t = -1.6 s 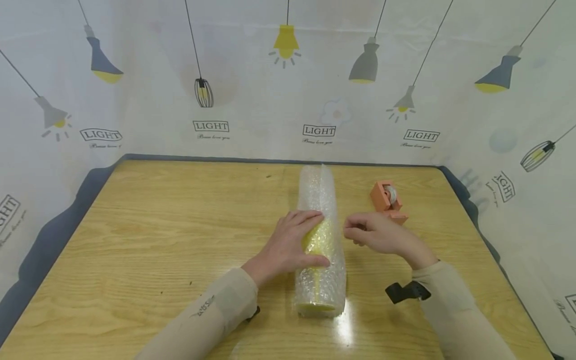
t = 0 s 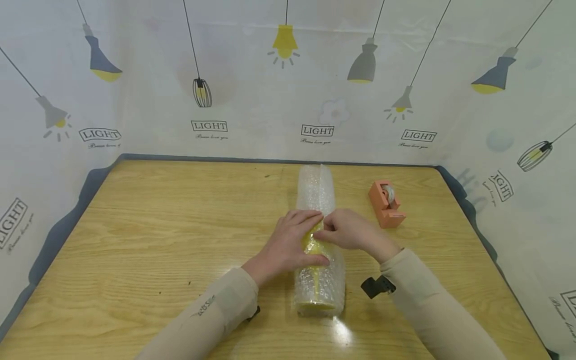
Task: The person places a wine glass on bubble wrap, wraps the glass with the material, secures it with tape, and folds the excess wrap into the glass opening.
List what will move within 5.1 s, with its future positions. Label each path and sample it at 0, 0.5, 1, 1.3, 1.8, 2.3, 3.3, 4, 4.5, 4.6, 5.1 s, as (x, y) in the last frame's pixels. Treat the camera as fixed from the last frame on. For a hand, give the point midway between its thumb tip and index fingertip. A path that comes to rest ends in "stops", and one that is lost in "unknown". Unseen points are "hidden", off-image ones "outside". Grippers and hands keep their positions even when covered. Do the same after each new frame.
yellow glass in bubble wrap: (319, 243) (319, 243) (319, 243) (319, 242) (318, 242) (317, 242) (314, 242) (312, 239) (307, 217) (307, 212) (304, 194)
right hand: (323, 236) (321, 236) (323, 234) (328, 236) (334, 238) (334, 238) (325, 230) (320, 226) (316, 209) (315, 205) (313, 193)

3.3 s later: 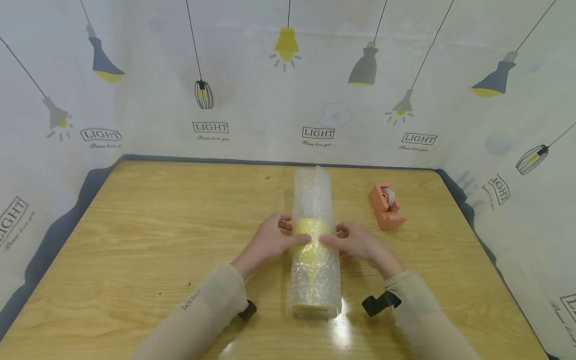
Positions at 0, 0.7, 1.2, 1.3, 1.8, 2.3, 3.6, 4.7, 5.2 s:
yellow glass in bubble wrap: (315, 244) (313, 241) (308, 220) (308, 215) (305, 196) (303, 186) (300, 188) (297, 191) (296, 192)
left hand: (301, 224) (303, 228) (299, 210) (299, 207) (296, 194) (291, 190) (289, 194) (276, 189) (284, 193)
right hand: (325, 232) (321, 228) (317, 211) (316, 207) (314, 195) (311, 192) (308, 191) (306, 187) (304, 187)

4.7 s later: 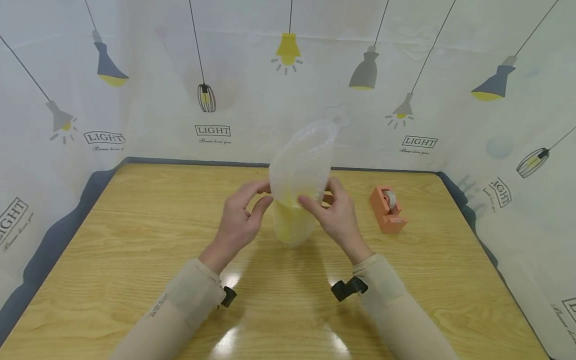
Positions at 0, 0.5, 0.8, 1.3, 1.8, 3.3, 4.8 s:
left hand: (277, 191) (286, 195) (286, 186) (288, 184) (288, 186) (292, 182) (283, 181)

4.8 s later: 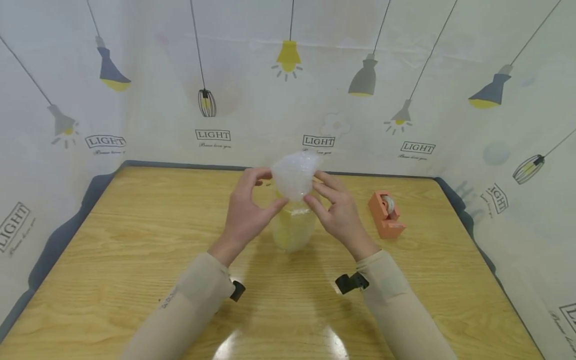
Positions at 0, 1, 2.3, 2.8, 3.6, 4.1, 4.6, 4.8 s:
left hand: (283, 186) (289, 207) (290, 208) (293, 200) (294, 203) (293, 206) stops

